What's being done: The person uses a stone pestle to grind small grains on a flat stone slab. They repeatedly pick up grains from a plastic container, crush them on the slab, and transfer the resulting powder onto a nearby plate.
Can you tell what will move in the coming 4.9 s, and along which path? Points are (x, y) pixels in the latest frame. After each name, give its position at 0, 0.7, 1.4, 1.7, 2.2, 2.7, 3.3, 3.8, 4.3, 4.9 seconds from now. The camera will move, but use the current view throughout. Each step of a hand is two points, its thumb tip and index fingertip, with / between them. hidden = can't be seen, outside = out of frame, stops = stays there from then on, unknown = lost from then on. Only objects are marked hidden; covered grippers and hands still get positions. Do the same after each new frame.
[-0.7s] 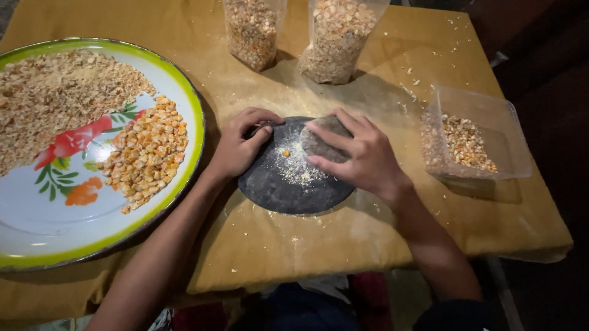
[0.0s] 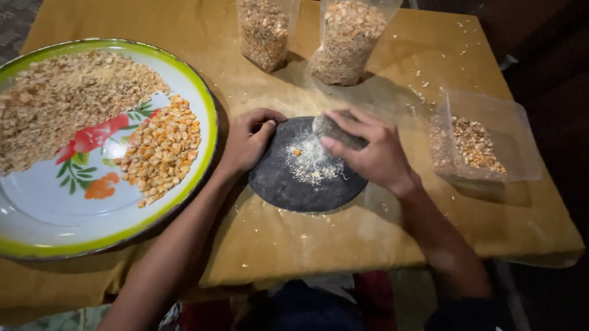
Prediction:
grey stone pestle: (339, 132) (308, 128) (286, 146) (299, 130) (339, 122) (399, 121) (394, 127) (399, 123) stops
left hand: (274, 121)/(285, 114) (274, 119)/(282, 114) (268, 113)/(279, 110) (267, 111)/(278, 108) (268, 113)/(280, 109) (268, 117)/(278, 115) (268, 121)/(279, 118) (285, 128)/(290, 119) (299, 146)/(304, 140) (299, 157)/(302, 148)
right hand: (322, 143)/(324, 115) (291, 146)/(298, 107) (270, 170)/(270, 135) (280, 150)/(283, 111) (347, 85)/(346, 90) (398, 102)/(417, 92) (401, 105)/(408, 107) (387, 112)/(389, 99) (344, 140)/(339, 133) (340, 146)/(339, 142)

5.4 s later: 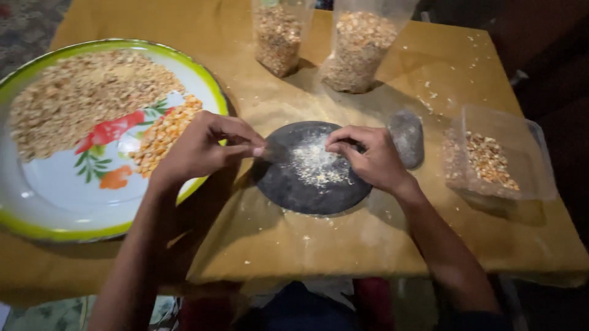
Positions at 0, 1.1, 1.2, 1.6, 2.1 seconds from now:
left hand: (264, 156)/(269, 145) (203, 139)/(206, 135) (236, 139)/(238, 135) (409, 160)/(411, 159) (473, 156)/(482, 153)
right hand: (327, 144)/(324, 141) (241, 139)/(238, 127) (281, 140)/(276, 127) (489, 144)/(489, 131) (498, 161)/(500, 148)

